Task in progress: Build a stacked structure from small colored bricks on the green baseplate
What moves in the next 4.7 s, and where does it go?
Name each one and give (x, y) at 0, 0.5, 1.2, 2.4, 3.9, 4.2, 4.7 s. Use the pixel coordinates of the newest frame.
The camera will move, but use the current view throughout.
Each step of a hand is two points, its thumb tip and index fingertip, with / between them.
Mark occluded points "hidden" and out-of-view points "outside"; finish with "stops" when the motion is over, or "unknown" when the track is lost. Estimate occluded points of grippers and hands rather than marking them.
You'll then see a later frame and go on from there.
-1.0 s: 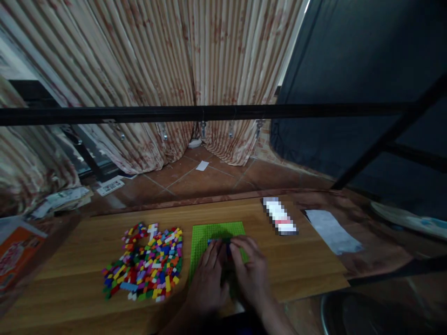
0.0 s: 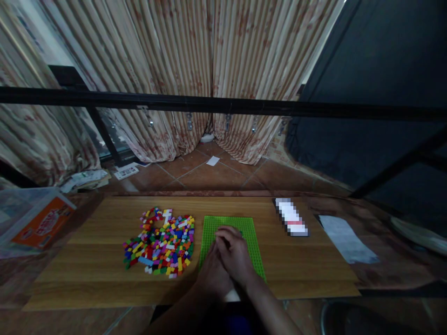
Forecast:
left hand: (234, 264)/(239, 247) (233, 269)/(239, 241) (237, 272)/(240, 243) (200, 277)/(204, 256) (154, 275)/(160, 271) (155, 275)/(160, 273) (155, 271)/(162, 267)
right hand: (220, 237)/(214, 236) (225, 223)/(221, 225) (221, 224)/(220, 233) (244, 235)/(240, 231) stops

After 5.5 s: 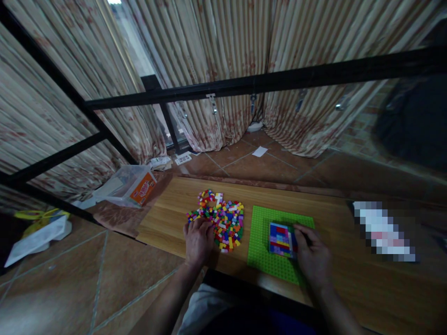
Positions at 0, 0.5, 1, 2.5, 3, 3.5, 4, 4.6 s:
small purple brick: hidden (238, 223) (268, 221) (272, 222) (274, 221) hidden hidden hidden
left hand: (212, 227)/(213, 225) (237, 225)/(241, 224) (267, 221)/(274, 222) (270, 222)/(278, 222) (275, 217)/(279, 220) (275, 221)/(282, 219) (270, 227)/(273, 218) (191, 234)/(198, 229)

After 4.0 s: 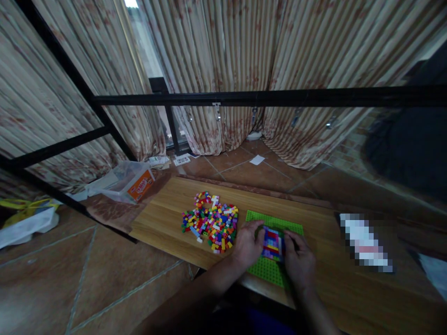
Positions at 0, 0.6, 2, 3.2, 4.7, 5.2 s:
long light blue brick: (195, 232) (195, 232) (251, 230) (268, 231) stops
left hand: (262, 231)/(266, 223) (186, 233)/(193, 229) (246, 234)/(254, 231) (264, 235)/(266, 232) (261, 229)/(264, 235) (261, 229)/(263, 239)
right hand: (287, 236)/(283, 233) (288, 238)/(283, 234) (288, 236)/(281, 231) (289, 235)/(282, 231) (273, 224)/(270, 226) (273, 224)/(269, 227)

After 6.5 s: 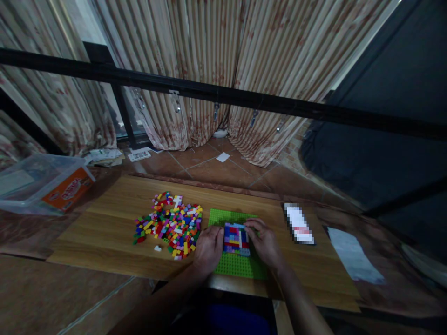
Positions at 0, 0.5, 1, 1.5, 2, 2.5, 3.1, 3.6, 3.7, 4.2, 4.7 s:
red brick: hidden hidden hidden hidden hidden hidden hidden (174, 227) (187, 230) (217, 230) (222, 227)
left hand: (222, 231)/(225, 235) (224, 233)/(225, 219) (227, 236)/(231, 223) (227, 238)/(231, 224) (186, 231)/(191, 219) (153, 232)/(157, 227) (159, 233)/(161, 229) (175, 231)/(181, 224) (187, 232)/(193, 226) (223, 233)/(226, 228) (225, 230)/(227, 228)

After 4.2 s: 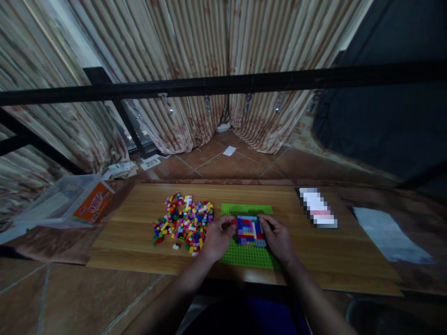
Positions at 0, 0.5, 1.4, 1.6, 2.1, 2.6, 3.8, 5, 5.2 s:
red brick: (229, 223) (234, 220) (242, 221) stops
left hand: (235, 226)/(238, 221) (237, 223)/(239, 220) (239, 224)/(238, 219) (240, 224)/(239, 217) (244, 224)/(242, 219) (241, 217)/(237, 210) (237, 215)/(234, 210) (194, 246)/(199, 241) (196, 244)/(201, 240)

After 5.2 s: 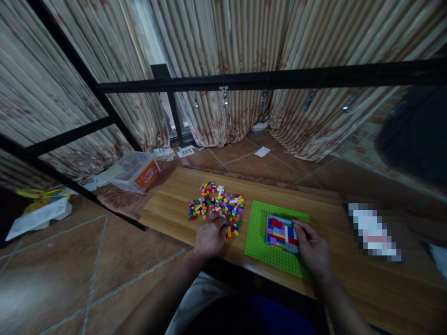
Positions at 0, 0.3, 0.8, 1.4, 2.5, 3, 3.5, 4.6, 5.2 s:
small dark brick: hidden hidden (233, 217) (267, 217) (268, 215) (268, 216) hidden hidden hidden
left hand: (224, 228)/(229, 226) (224, 227)/(229, 222) (232, 219)/(235, 220) (265, 217)/(269, 223) (270, 209)/(268, 220) (267, 217)/(268, 223) (233, 216)/(235, 221) (228, 229)/(231, 228) (229, 226)/(231, 228)

